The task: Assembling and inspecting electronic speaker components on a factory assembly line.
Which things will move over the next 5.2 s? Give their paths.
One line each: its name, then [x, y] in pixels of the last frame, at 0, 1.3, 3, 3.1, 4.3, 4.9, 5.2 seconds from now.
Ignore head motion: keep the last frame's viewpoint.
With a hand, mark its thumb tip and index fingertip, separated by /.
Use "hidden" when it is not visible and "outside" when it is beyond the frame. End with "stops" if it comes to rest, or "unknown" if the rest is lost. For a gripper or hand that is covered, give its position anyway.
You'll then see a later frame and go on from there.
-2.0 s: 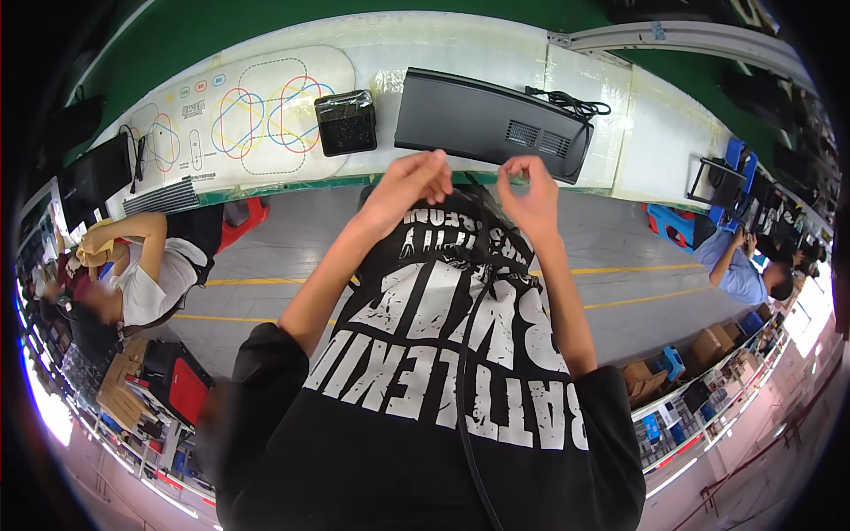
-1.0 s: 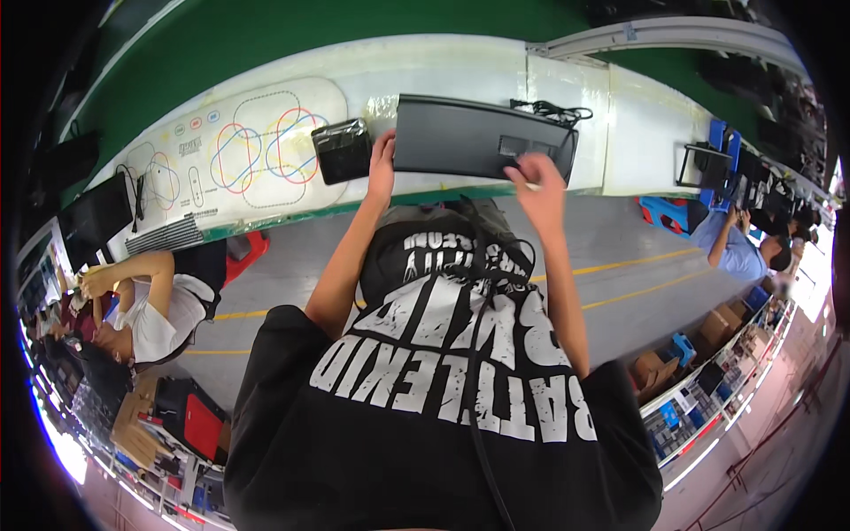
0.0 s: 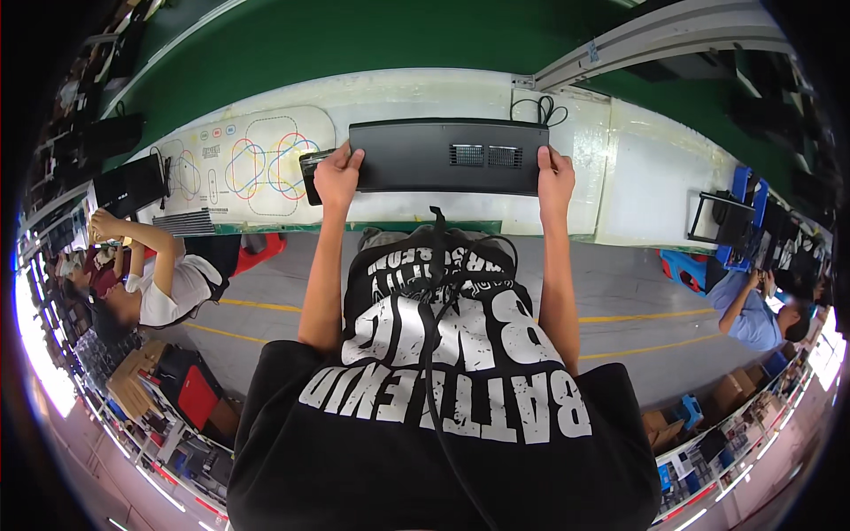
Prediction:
left hand: [362, 157]/[345, 147] [340, 181]/[335, 174] [392, 230]/[400, 203] [394, 231]/[403, 204] [449, 186]/[451, 178] [465, 158]/[463, 154] [465, 159]/[465, 155]
right hand: [543, 150]/[544, 147] [569, 194]/[585, 186] [411, 240]/[419, 234] [411, 242]/[425, 228] [512, 196]/[523, 201] [541, 168]/[548, 174] [544, 172]/[556, 168]

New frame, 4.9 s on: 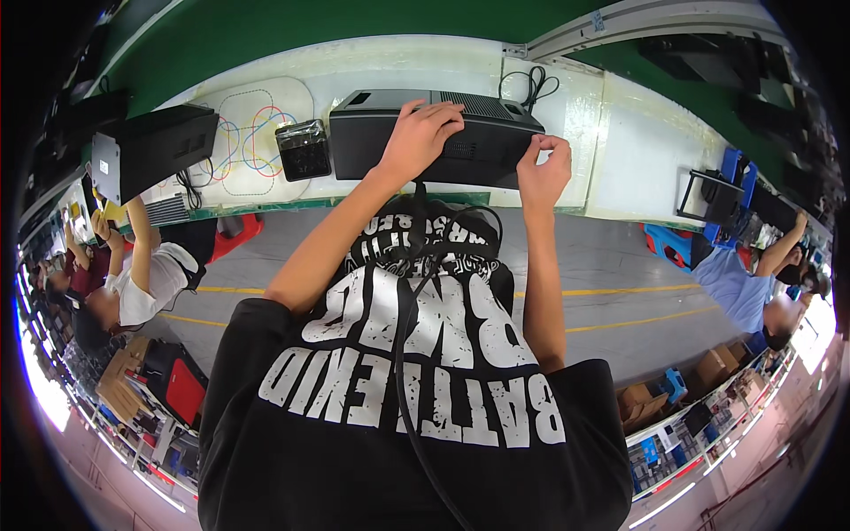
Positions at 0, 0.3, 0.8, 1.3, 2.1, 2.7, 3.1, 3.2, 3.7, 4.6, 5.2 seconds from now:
black speaker with power cord: [438, 137] [438, 136] [437, 136] [436, 137] [436, 135] [435, 136] [435, 136] [433, 136] [431, 135] [431, 135] [457, 130]
small black rubber pads: hidden hidden hidden hidden hidden hidden hidden hidden [399, 140] [386, 195] hidden
left hand: [457, 126]/[456, 121] [458, 126]/[457, 122] [458, 126]/[458, 122] [457, 126]/[456, 123] [458, 121]/[458, 117] [454, 123]/[453, 119] [456, 122]/[454, 118] [454, 119]/[453, 115] [384, 143]/[406, 122] [379, 201]/[385, 179] [431, 132]/[436, 118]
right hand: [537, 138]/[545, 144] [540, 142]/[553, 139] [542, 141]/[545, 137] [540, 140]/[546, 136] [538, 133]/[541, 117] [535, 133]/[539, 117] [532, 130]/[537, 117] [532, 129]/[537, 116] [563, 144]/[571, 130] [401, 203]/[395, 196] [478, 141]/[482, 137]

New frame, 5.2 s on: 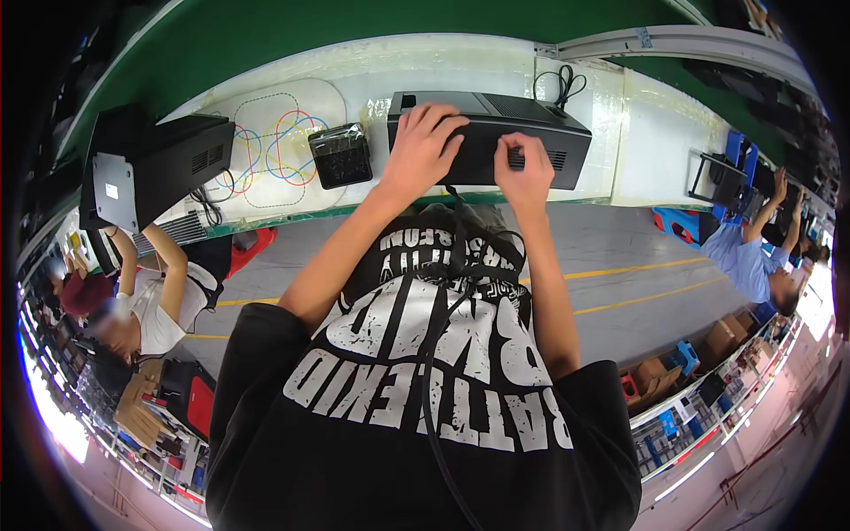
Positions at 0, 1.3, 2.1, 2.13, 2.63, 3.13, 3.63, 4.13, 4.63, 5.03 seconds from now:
black speaker with power cord: [487, 138] [481, 129] [491, 139] [491, 139] [487, 138] [483, 145] [459, 143] [422, 125] outside outside
left hand: [459, 139]/[462, 125] [484, 161]/[492, 158] [468, 139]/[469, 119] [466, 136]/[467, 113] [462, 140]/[459, 113] [453, 139]/[452, 116] [387, 166]/[362, 148] [320, 87]/[346, 101] [137, 254]/[141, 239] [127, 211]/[135, 199]
right hand: [504, 145]/[509, 142] [503, 164]/[525, 156] [510, 142]/[524, 147] [508, 139]/[522, 144] [511, 134]/[519, 126] [502, 130]/[507, 108] [556, 98]/[535, 111] outside/[547, 9] unknown

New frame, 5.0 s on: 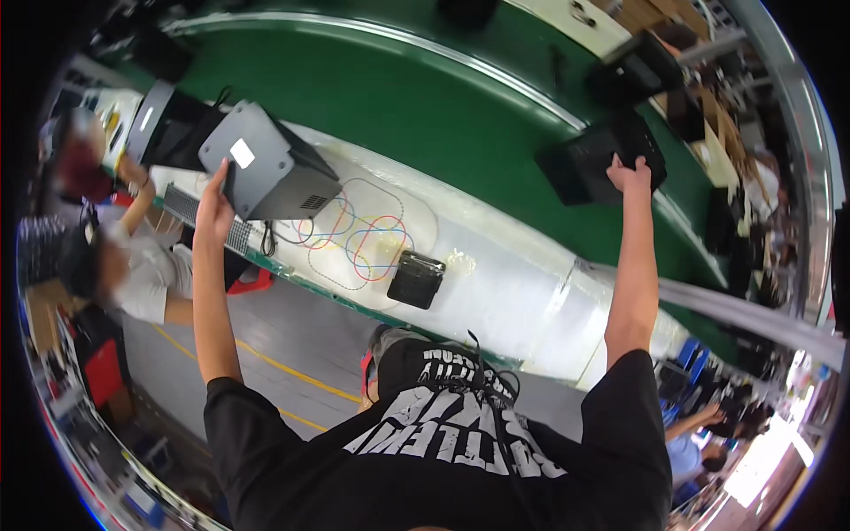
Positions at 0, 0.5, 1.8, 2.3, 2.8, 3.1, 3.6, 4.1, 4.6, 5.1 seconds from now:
black speaker with power cord: [600, 159] [632, 262] stops
black speaker with power cord: [267, 165] [258, 137] [517, 306] [494, 297] [512, 307] [504, 297] stops
left hand: [225, 164]/[234, 160] [207, 130]/[203, 119] [439, 244]/[454, 243] [417, 269]/[426, 263] [425, 276]/[434, 274] [415, 278]/[421, 276] [402, 265]/[392, 253] [387, 260]/[388, 255] [411, 274]/[413, 268] [526, 389]/[531, 383]
right hand: [640, 151]/[627, 151] [627, 198]/[615, 195] [590, 337]/[573, 331] [544, 252]/[546, 263] [579, 315]/[559, 310] [574, 289]/[555, 285] [561, 342]/[561, 336] [555, 363]/[558, 358] [571, 373]/[575, 368] [536, 389]/[557, 386]

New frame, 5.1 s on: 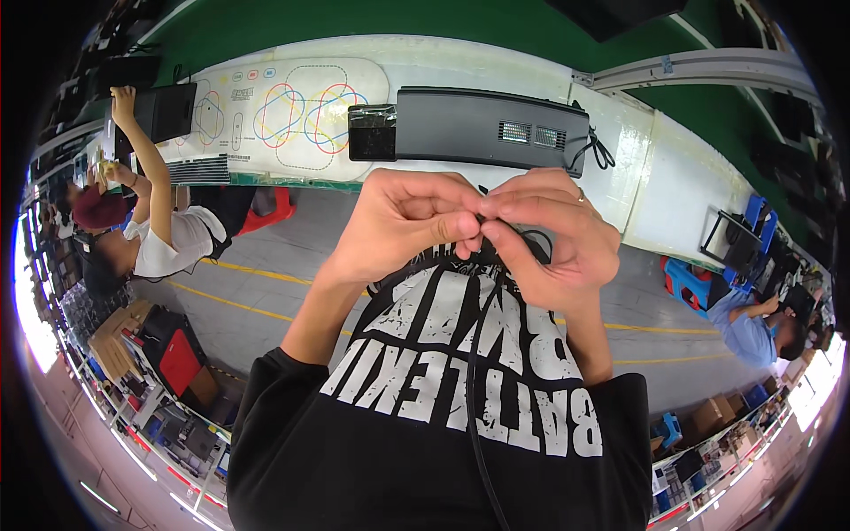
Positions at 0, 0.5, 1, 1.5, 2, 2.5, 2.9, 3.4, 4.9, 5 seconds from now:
small black rubber pads: [481, 218] [517, 215] hidden hidden hidden [502, 190] [510, 182] [523, 192] hidden hidden
left hand: [471, 219]/[483, 211] [509, 208]/[517, 205] [512, 210]/[515, 211] [501, 208]/[503, 207] [492, 195]/[500, 196] [495, 179]/[513, 180] [500, 171]/[516, 170] [510, 190]/[522, 177] [491, 201]/[497, 194] [491, 200]/[497, 193]
right hand: [493, 219]/[512, 201] [528, 214]/[550, 227] [586, 191]/[593, 198] [576, 170]/[580, 173] [576, 184]/[576, 184] [580, 184]/[578, 186] [519, 193]/[535, 195] [528, 202]/[548, 206] [569, 175]/[569, 173] [569, 175]/[569, 174]

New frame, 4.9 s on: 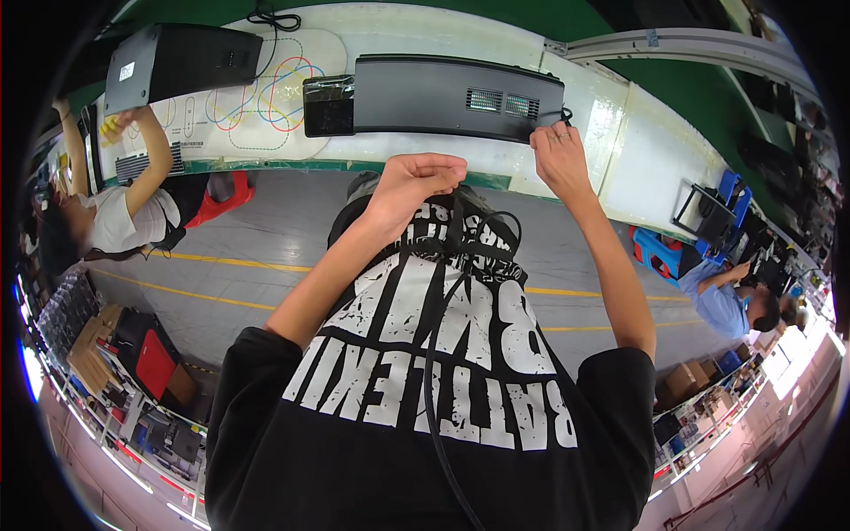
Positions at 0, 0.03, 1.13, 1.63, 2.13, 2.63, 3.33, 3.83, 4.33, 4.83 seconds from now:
left hand: [458, 175]/[464, 166] [458, 174]/[464, 166] [446, 174]/[468, 151] [448, 167]/[462, 163] [392, 149]/[408, 153] [386, 149]/[400, 152] [236, 385]/[458, 415] [318, 363]/[402, 396] [341, 118]/[344, 106] [359, 103]/[365, 105]
right hand: [541, 146]/[540, 144] [541, 146]/[541, 145] [527, 169]/[547, 173] [474, 180]/[490, 196] [481, 135]/[485, 137] [487, 142]/[486, 140] [481, 149]/[476, 139] [476, 144]/[472, 137] [549, 170]/[545, 159] [546, 129]/[537, 120]

